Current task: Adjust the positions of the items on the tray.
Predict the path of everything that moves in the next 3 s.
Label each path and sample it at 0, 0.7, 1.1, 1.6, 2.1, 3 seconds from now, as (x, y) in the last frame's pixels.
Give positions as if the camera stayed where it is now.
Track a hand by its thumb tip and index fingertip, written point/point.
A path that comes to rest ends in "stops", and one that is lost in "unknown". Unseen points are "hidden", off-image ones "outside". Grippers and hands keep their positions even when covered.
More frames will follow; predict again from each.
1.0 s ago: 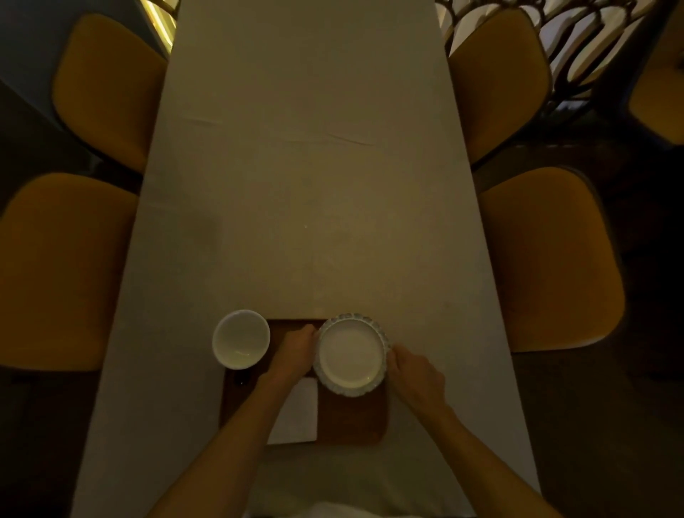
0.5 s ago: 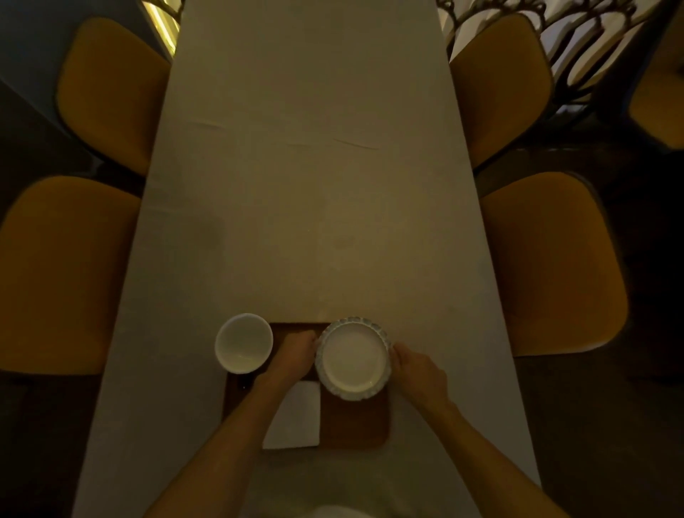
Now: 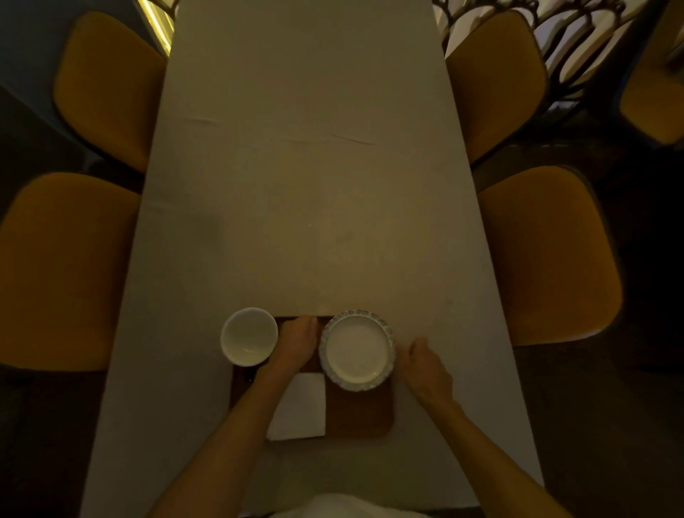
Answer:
left hand: (313, 323)/(313, 338) (268, 386)/(265, 404) (271, 398)/(271, 399) (274, 411)/(266, 415) (267, 406)/(260, 413) (247, 411)/(243, 426)
right hand: (403, 344)/(412, 357) (326, 393)/(338, 414) (319, 401)/(329, 412) (314, 412)/(328, 413) (316, 408)/(326, 413) (333, 413)/(338, 431)

